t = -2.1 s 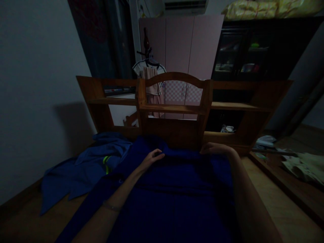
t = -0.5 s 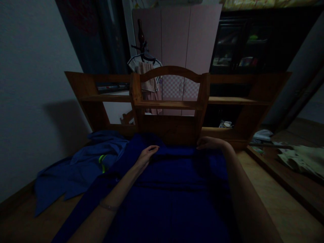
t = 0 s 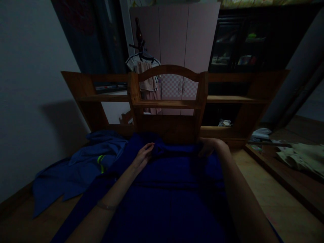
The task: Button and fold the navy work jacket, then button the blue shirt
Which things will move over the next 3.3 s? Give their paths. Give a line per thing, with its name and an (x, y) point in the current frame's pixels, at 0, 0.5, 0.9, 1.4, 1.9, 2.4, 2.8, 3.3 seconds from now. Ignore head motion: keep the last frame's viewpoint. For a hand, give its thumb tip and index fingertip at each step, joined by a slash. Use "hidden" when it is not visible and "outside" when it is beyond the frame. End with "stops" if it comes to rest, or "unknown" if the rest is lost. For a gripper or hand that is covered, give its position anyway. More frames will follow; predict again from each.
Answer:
left hand: (154, 147)/(154, 144) (155, 150)/(154, 141) (156, 145)/(154, 136) (161, 135)/(160, 128) (175, 141)/(180, 134) (174, 133)/(174, 132) (168, 131)/(168, 129) (159, 124)/(161, 124)
right hand: (202, 157)/(197, 145) (198, 144)/(193, 141) (194, 134)/(191, 132) (191, 136)/(188, 129) (189, 139)/(187, 135) (192, 136)/(187, 132) (192, 135)/(190, 132) (193, 131)/(193, 126)

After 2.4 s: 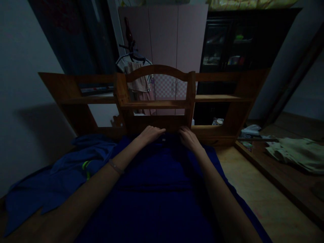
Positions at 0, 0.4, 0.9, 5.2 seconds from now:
navy work jacket: (162, 189) (159, 189) (160, 190) (141, 236)
left hand: (164, 134)/(164, 133) (157, 132)/(157, 130) (147, 125)/(150, 125) outside
right hand: (183, 135)/(177, 132) (182, 134)/(180, 132) (183, 131)/(183, 126) (312, 168)/(287, 150)

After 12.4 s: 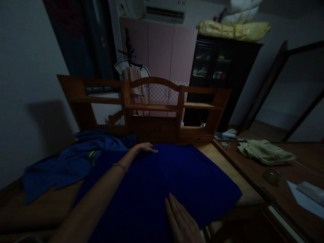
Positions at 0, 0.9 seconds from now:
navy work jacket: (157, 191) (155, 175)
left hand: (159, 153)/(155, 154) (132, 87)/(131, 97)
right hand: (175, 221)/(167, 202) (222, 146)/(212, 135)

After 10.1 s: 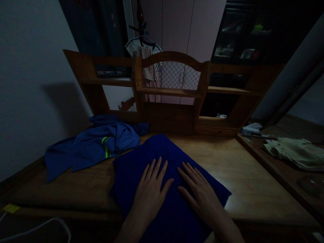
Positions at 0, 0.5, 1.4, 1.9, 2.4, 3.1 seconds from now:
navy work jacket: (167, 186) (165, 174) (165, 180) stops
left hand: (170, 181)/(169, 163) (165, 178)/(165, 160) (170, 185)/(175, 168) unknown
right hand: (182, 189)/(180, 169) (184, 187)/(184, 165) (189, 180)/(188, 164) unknown

